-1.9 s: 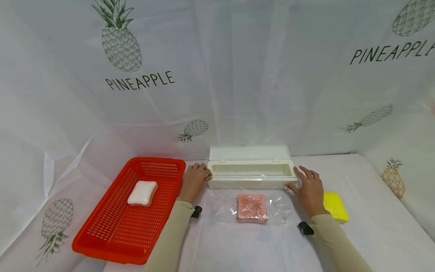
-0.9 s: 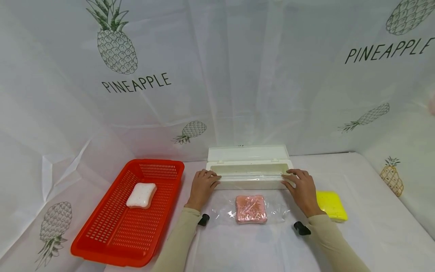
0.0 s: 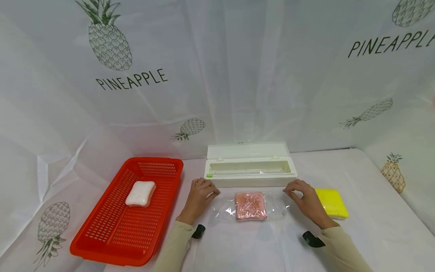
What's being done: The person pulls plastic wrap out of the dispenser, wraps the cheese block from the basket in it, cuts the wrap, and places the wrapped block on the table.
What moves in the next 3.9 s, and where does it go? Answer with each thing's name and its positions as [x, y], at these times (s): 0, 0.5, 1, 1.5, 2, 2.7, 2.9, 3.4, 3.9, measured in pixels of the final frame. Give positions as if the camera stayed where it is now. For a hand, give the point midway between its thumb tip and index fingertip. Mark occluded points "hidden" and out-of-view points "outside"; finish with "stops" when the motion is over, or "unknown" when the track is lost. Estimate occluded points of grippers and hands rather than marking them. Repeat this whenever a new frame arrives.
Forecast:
left hand: [219, 197] [219, 211] [220, 216] [218, 216] [249, 216] [249, 219] [248, 220] [246, 215] [250, 213]
right hand: [289, 195] [292, 209] [292, 214] [298, 214] [260, 216] [253, 224] [254, 224] [254, 231] [255, 229]

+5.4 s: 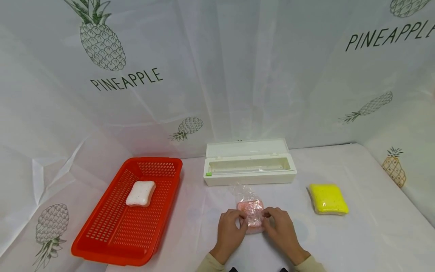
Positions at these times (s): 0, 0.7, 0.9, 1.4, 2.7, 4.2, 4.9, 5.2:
left hand: [248, 223] [252, 228] [253, 231] [247, 231] [250, 231] [239, 197] [240, 197] [244, 203]
right hand: [265, 221] [260, 227] [258, 227] [256, 230] [255, 229] [257, 195] [255, 197] [256, 199]

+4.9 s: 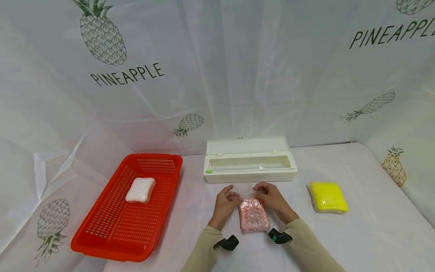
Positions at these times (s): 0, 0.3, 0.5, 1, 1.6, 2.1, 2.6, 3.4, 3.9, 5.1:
pink cheese block: [254, 215] [253, 216] [254, 217] [254, 219] [254, 218] [253, 218] [253, 219] [255, 219] [257, 222] [281, 223]
cut sheet of plastic wrap: [252, 211] [252, 213] [254, 215] [254, 219] [254, 219] [253, 219] [254, 219] [255, 219] [257, 222] [281, 223]
left hand: [240, 194] [245, 201] [246, 204] [248, 221] [252, 225] [252, 228] [256, 239] [251, 225] [244, 223] [270, 230]
right hand: [256, 195] [256, 197] [259, 203] [260, 216] [258, 218] [259, 220] [260, 219] [263, 215] [260, 208] [294, 226]

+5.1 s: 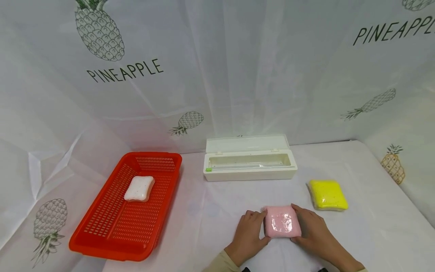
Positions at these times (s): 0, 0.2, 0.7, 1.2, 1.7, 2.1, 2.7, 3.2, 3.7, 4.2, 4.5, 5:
pink cheese block: [281, 221] [287, 223] [292, 224] [318, 234] [334, 234] [338, 231] stops
cut sheet of plastic wrap: [281, 221] [287, 223] [292, 224] [319, 235] [334, 234] [338, 231] [338, 229] hidden hidden hidden hidden hidden
left hand: [271, 228] [276, 228] [283, 231] [307, 244] [323, 244] [327, 239] [311, 227] [250, 179] [228, 168] [228, 171] [227, 170] [223, 167]
right hand: [294, 225] [300, 226] [307, 229] [333, 242] [351, 240] [355, 235] [342, 219] [295, 185] [279, 169] [280, 171] [281, 170] [282, 168]

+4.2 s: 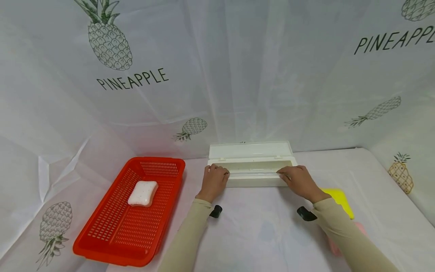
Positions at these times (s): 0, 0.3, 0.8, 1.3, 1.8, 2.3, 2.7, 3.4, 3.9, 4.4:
left hand: [230, 177] [229, 175] [225, 173] [221, 174] [219, 172] [219, 172] [218, 172] stops
right hand: [282, 177] [283, 176] [284, 174] [284, 173] [287, 173] stops

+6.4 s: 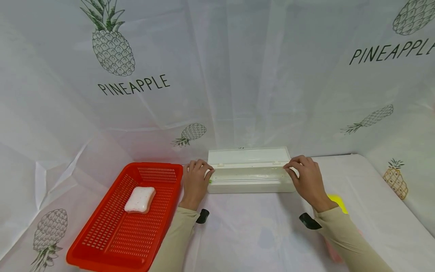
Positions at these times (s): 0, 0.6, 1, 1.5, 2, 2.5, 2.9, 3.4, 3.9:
left hand: [213, 172] [213, 170] [213, 170] [212, 168] [212, 166] [211, 164] [210, 162] [210, 160] [209, 157]
right hand: [290, 171] [293, 170] [295, 170] [297, 168] [299, 165] [301, 164] [303, 163] [305, 161] [307, 157]

